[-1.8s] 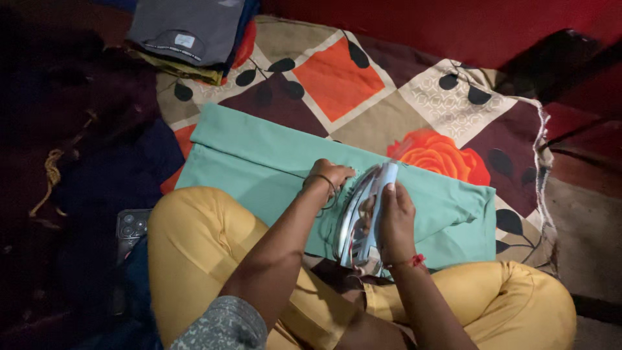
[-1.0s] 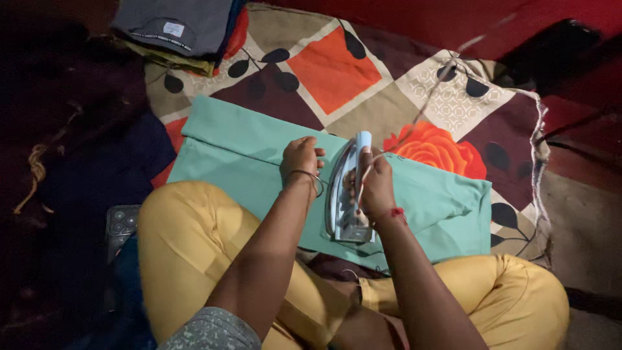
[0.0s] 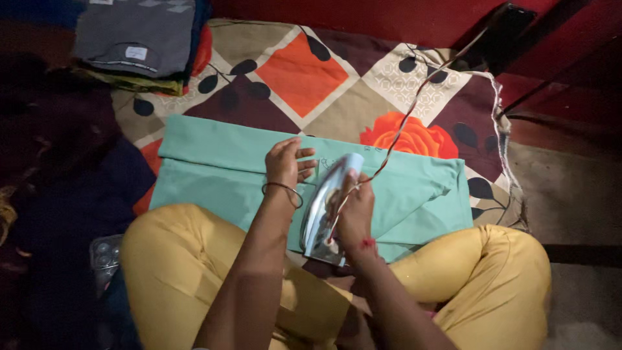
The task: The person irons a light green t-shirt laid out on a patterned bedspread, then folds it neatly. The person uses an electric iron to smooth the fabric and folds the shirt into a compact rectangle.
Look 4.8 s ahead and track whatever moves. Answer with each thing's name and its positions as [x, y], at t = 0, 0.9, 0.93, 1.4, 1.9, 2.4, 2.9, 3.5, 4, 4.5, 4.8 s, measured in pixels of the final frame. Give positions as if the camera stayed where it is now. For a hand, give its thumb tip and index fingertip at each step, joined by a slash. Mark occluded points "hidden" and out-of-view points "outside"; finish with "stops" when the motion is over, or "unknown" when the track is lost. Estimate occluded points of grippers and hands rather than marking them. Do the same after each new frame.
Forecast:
light blue electric iron: [331, 208] [366, 198] [364, 201] [365, 177] [361, 197] [371, 194] [403, 178] [391, 192] [394, 189] [421, 163] [405, 178]
left hand: [296, 142]/[298, 140] [326, 143]/[332, 163] [326, 144]/[331, 162] [320, 142]/[325, 157] [319, 136]/[323, 148] [325, 141]/[327, 151] [333, 192]/[338, 158] [337, 196]/[327, 150] stops
right hand: [353, 170]/[344, 177] [394, 157]/[378, 169] [390, 160]/[375, 172] [384, 133]/[370, 147] [370, 157]/[357, 168] [402, 153]/[390, 163] [445, 148]/[432, 156] [430, 163]/[417, 173] [436, 155]/[421, 166] [465, 131]/[447, 142] [449, 145]/[436, 155]

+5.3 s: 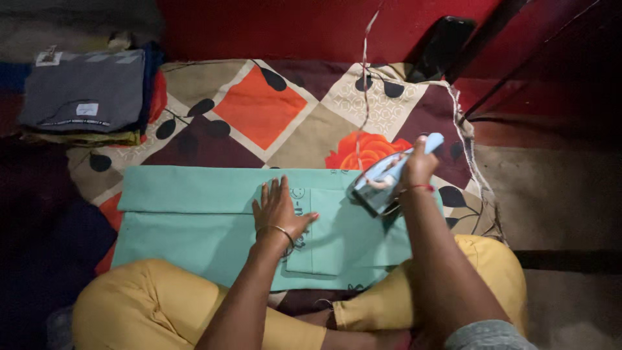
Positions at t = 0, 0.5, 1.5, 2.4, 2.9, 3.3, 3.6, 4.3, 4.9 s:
light blue electric iron: [391, 178] [555, 150] [526, 164] stops
light green t-shirt: [280, 227] [280, 227] [280, 227] [280, 227] [262, 228] [265, 226] [291, 205] [324, 180] [325, 179]
left hand: [316, 219]/[284, 177] [342, 216]/[329, 181] [309, 207]/[290, 176] [263, 216]/[256, 168] [236, 210]/[219, 162] [179, 191]/[181, 155] [184, 177]/[182, 167] [200, 180]/[179, 139] [205, 185]/[185, 187]
right hand: [427, 137]/[417, 145] [511, 153]/[555, 130] [438, 183]/[455, 177] [399, 230]/[410, 233] [367, 216]/[387, 205] [377, 205]/[384, 193] [408, 171]/[413, 156] [442, 180]/[464, 183] [475, 178]/[492, 178]

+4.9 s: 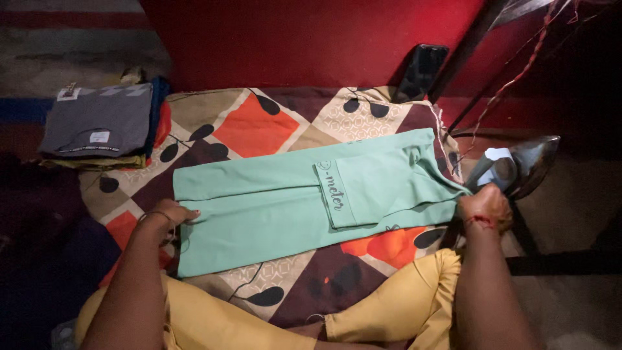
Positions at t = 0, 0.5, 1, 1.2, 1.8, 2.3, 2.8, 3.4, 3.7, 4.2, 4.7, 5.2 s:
light green t-shirt: [316, 201] [303, 209] [320, 216] [329, 215] [320, 210] [329, 204] [356, 188] [357, 180] [359, 188] [366, 198] [364, 189] [362, 188]
left hand: [201, 211]/[183, 213] [179, 184]/[163, 192] [175, 205]/[160, 207] [174, 209]/[165, 213] [171, 214]/[159, 219] [192, 184]/[189, 185] [298, 172]/[292, 165] [261, 160]/[254, 142] [287, 149]/[282, 140] [297, 151]/[293, 159] [286, 147]/[289, 153] [290, 145]/[279, 148]
right hand: [460, 197]/[477, 196] [431, 146]/[440, 151] [427, 151]/[442, 142] [375, 155]/[386, 142] [179, 295]/[177, 277] [228, 246]/[226, 244] [311, 235]/[310, 238] [313, 223]/[315, 226] [314, 230]/[320, 227] [317, 235]/[321, 234] [314, 166]/[309, 138] [308, 169]/[313, 170]

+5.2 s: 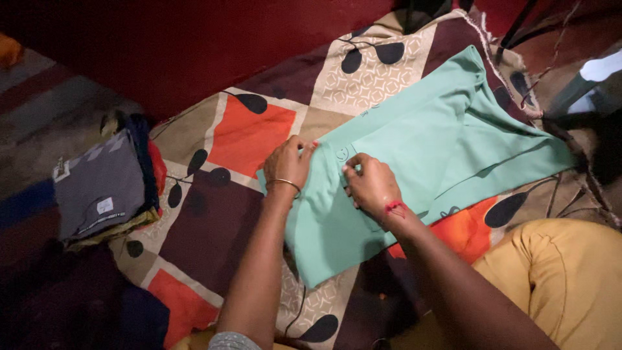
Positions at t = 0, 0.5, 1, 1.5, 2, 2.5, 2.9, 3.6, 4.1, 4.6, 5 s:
light green t-shirt: [413, 165] [416, 167] [420, 161] [410, 166] [374, 185] [310, 216] [323, 214] [343, 197] [355, 202] [362, 208] [360, 195]
left hand: [312, 144]/[300, 149] [277, 153]/[268, 164] [262, 159]/[257, 169] [303, 205]/[283, 205] [267, 217]/[250, 205] [203, 226]/[183, 200] [231, 227]/[208, 195] [394, 169]/[357, 141] [334, 211]/[324, 193] [322, 220]/[288, 206] [340, 195]/[331, 165]
right hand: [342, 172]/[347, 169] [336, 183]/[350, 183] [324, 175]/[324, 142] [302, 290]/[308, 249] [283, 274]/[272, 245] [209, 280]/[226, 231] [247, 206]/[239, 209] [379, 143]/[364, 145] [385, 149]/[394, 143] [401, 159]/[425, 160] [412, 230]/[440, 233]

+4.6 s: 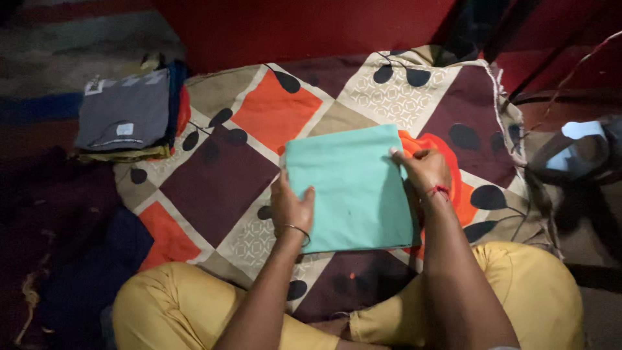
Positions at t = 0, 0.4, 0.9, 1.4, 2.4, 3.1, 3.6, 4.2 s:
light green t-shirt: [350, 190] [351, 177] [348, 183] [360, 76] [335, 179] [344, 190] [335, 179] [333, 180]
left hand: [313, 191]/[287, 172] [334, 172]/[333, 144] [386, 129]/[387, 123] [283, 45]/[299, 40] [287, 236]/[299, 222] [290, 136]/[288, 150] [306, 138]/[303, 123] [290, 141]/[270, 123]
right hand: [394, 156]/[415, 164] [388, 217]/[412, 227] [405, 211]/[414, 202] [427, 84]/[431, 51] [394, 224]/[392, 214] [385, 128]/[395, 140] [358, 130]/[367, 104] [370, 129]/[397, 110]

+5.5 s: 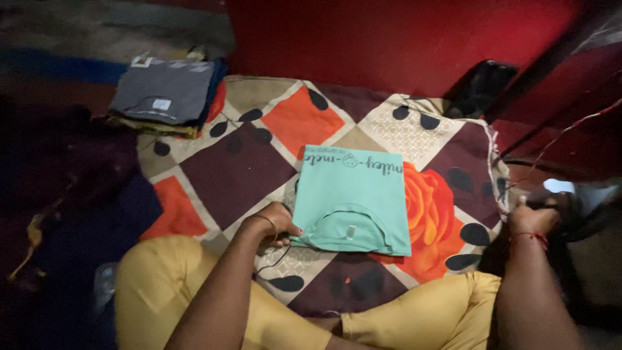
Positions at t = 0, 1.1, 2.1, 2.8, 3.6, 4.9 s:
light blue electric iron: [573, 206] [270, 180] [325, 214] [405, 177] [373, 189] [449, 199]
left hand: [299, 233]/[291, 231] [238, 162]/[234, 159] [277, 189]/[282, 180] [305, 210]/[303, 200] [301, 200]/[298, 180] [306, 193]/[304, 170]
right hand: [524, 192]/[539, 199] [281, 153]/[282, 153] [348, 185]/[344, 198] [418, 144]/[410, 163] [391, 155]/[384, 177] [474, 174]/[460, 181]

